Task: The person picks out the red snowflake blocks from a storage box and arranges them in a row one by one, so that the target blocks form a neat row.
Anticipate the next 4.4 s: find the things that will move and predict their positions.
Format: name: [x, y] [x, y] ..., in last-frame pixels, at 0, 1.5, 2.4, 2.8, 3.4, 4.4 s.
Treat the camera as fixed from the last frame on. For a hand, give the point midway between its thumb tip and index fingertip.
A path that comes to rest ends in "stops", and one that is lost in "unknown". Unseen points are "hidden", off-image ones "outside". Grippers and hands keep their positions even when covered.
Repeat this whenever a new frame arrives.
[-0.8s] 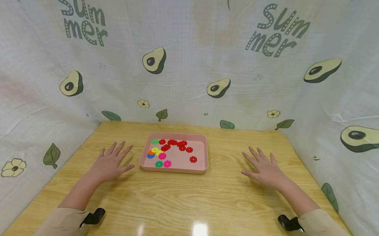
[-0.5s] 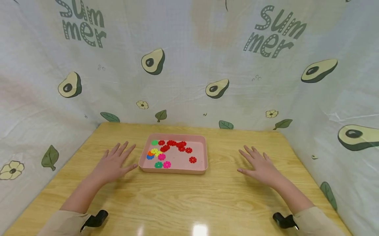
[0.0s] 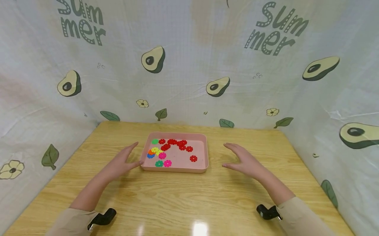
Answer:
right hand: [225, 156] [196, 155] [194, 161] stops

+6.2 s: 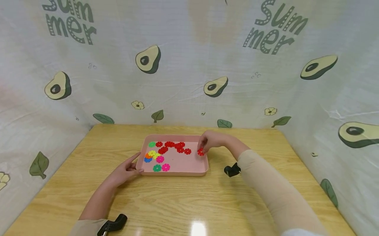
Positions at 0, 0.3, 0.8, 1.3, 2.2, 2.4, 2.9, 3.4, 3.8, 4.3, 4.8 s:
red snowflake block: [201, 152] [208, 146] [211, 148] [211, 151] stops
right hand: [202, 153] [210, 147] [214, 149] [213, 153] [210, 147] [206, 146] [195, 148] [189, 151] [187, 153] stops

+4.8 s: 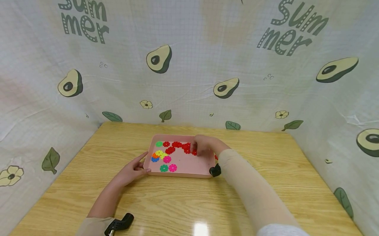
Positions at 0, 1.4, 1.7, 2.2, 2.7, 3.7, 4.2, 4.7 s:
red snowflake block: [195, 153] [197, 153] [202, 152] [212, 150] [224, 152] [228, 156] stops
right hand: [195, 156] [199, 155] [204, 154] [214, 153] [226, 154] [230, 159] stops

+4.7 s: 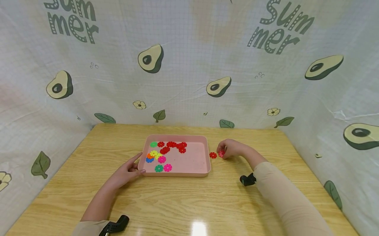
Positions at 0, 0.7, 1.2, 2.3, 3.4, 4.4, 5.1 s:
red snowflake block: [179, 146] [179, 146] [179, 146] [179, 146] [178, 149] [182, 151] [186, 151]
right hand: [223, 157] [222, 158] [213, 148] [182, 146] [178, 153] [180, 156] [187, 153]

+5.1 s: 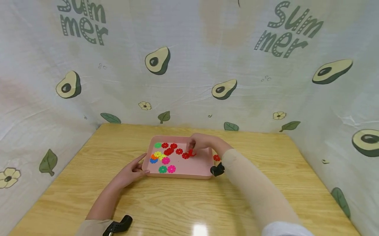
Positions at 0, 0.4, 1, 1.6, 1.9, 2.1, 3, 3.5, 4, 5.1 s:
red snowflake block: [191, 152] [200, 153] [214, 153] [225, 153] [230, 153] [233, 156] [235, 157] stops
right hand: [191, 154] [199, 153] [214, 154] [227, 154] [232, 155] [235, 156] [236, 159] [235, 159] [234, 156] [204, 149]

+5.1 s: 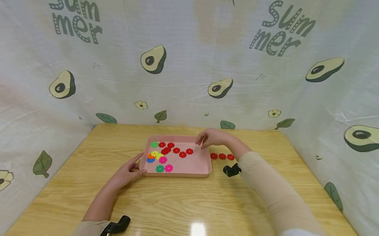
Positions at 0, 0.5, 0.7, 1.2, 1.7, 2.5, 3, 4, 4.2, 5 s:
red snowflake block: [189, 151] [189, 151] [189, 151] [189, 151] [189, 152] [188, 152] [190, 152] [201, 152] [205, 150] [225, 151]
right hand: [200, 148] [192, 149] [190, 150] [188, 154] [189, 154] [189, 155] [190, 156] [203, 156] [206, 155] [227, 154]

